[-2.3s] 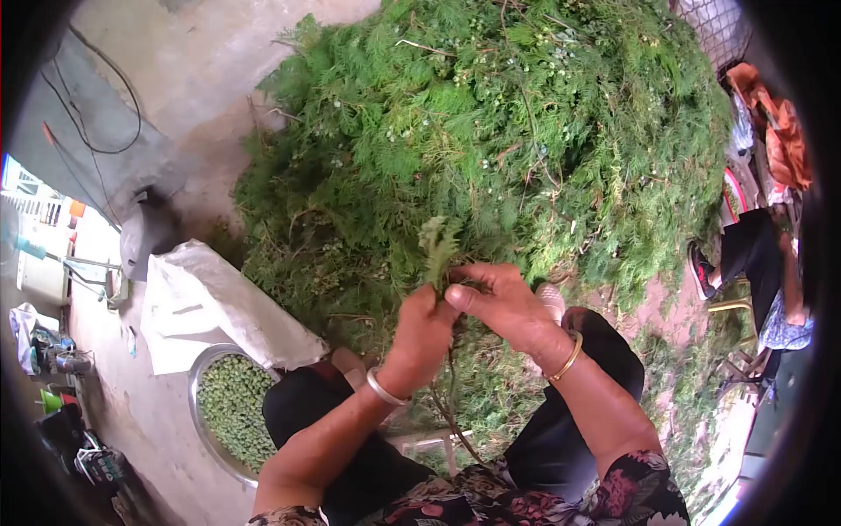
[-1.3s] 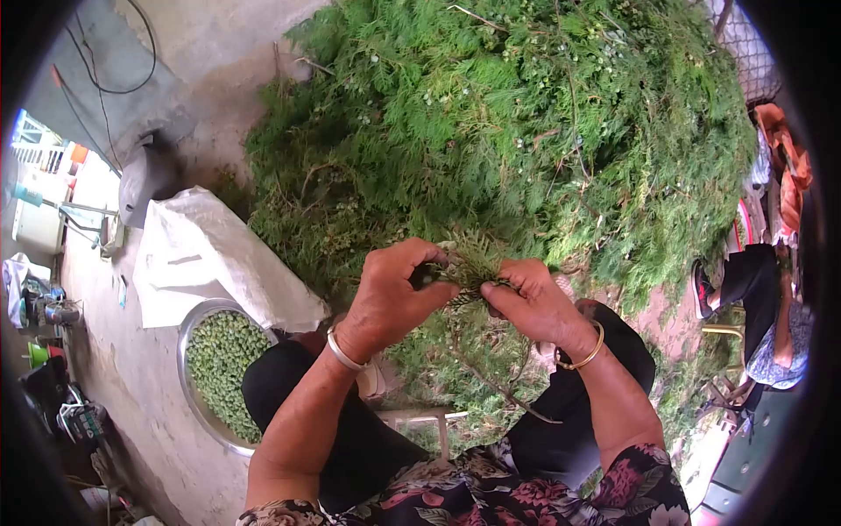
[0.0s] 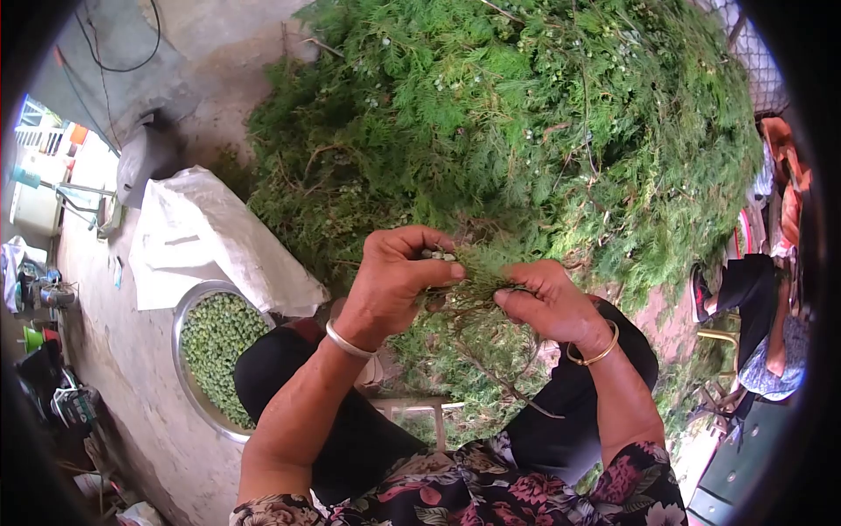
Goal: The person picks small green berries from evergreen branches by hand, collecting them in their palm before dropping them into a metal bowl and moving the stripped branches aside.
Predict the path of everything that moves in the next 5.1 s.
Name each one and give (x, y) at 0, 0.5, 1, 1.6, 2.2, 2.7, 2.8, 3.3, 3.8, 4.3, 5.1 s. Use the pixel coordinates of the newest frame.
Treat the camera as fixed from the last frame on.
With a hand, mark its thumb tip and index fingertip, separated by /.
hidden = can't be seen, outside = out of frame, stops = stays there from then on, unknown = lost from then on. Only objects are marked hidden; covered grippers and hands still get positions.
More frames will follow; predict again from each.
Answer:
forked evergreen branch with berries: (484, 300) (528, 291) (539, 304) (538, 336) (513, 430) (422, 452) (416, 455) (420, 455) (425, 452) (418, 448) (419, 442)
handful of small green berries: (439, 256) (408, 257) hidden hidden hidden hidden hidden hidden hidden hidden hidden
left hand: (456, 268)/(453, 249) (399, 227)/(410, 233) (447, 317)/(442, 326) (480, 346)/(473, 358) (498, 419)/(488, 418) (438, 502)/(441, 506) (403, 513)/(413, 515) (410, 484)/(404, 477) (374, 467)/(376, 460) (350, 470)/(373, 471) (418, 459)/(415, 456)
right hand: (496, 298)/(486, 294) (551, 257)/(577, 281) (547, 244)/(568, 274) (617, 264)/(613, 283) outside/(578, 525) (449, 474)/(445, 469) (441, 476)/(438, 473) (443, 475)/(430, 477) (447, 472)/(443, 473) (438, 443)/(465, 411) (428, 452)/(428, 447)

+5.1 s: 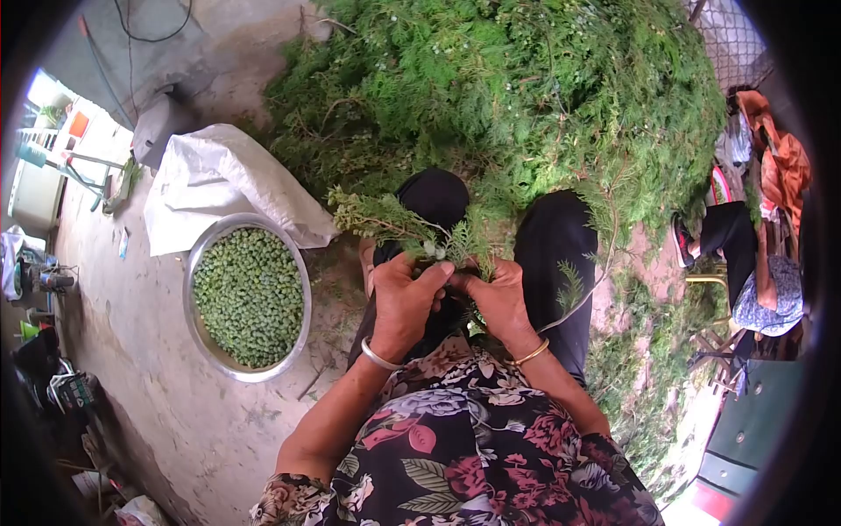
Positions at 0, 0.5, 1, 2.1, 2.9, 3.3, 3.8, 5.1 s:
forked evergreen branch with berries: (447, 256) (446, 264) (443, 261) (442, 266) (428, 254) (404, 246) (396, 247) (407, 254)
left hand: (448, 267)/(445, 270) (394, 270)/(401, 269) (427, 279)/(427, 274) (236, 307)/(222, 302) (416, 302)/(405, 272) (443, 326)/(442, 282) (432, 332)/(437, 290) (374, 271)/(365, 258)
right hand: (454, 277)/(454, 271) (460, 277)/(460, 270) (451, 285)/(452, 274) (477, 255)/(482, 265) (441, 260)/(459, 243) (411, 259)/(415, 225) (404, 257)/(412, 247) (426, 264)/(427, 260)

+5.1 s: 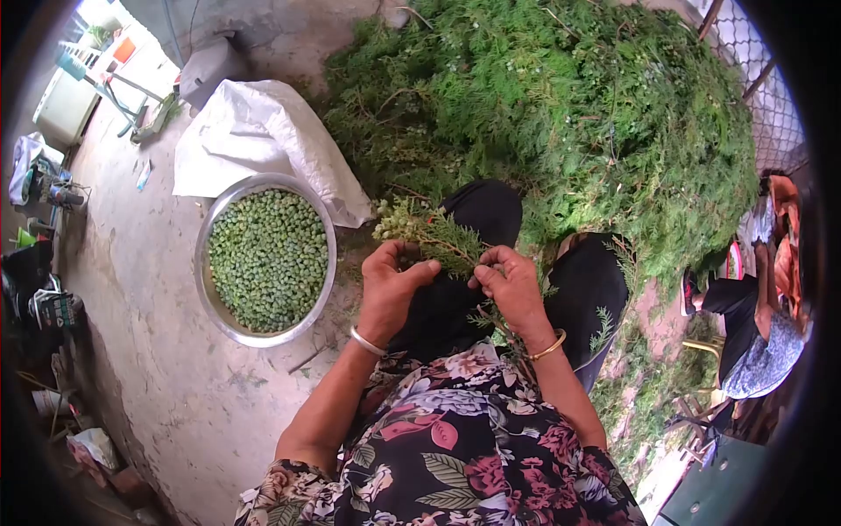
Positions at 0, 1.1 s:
left hand: (430, 263)/(422, 249) (396, 250)/(400, 256)

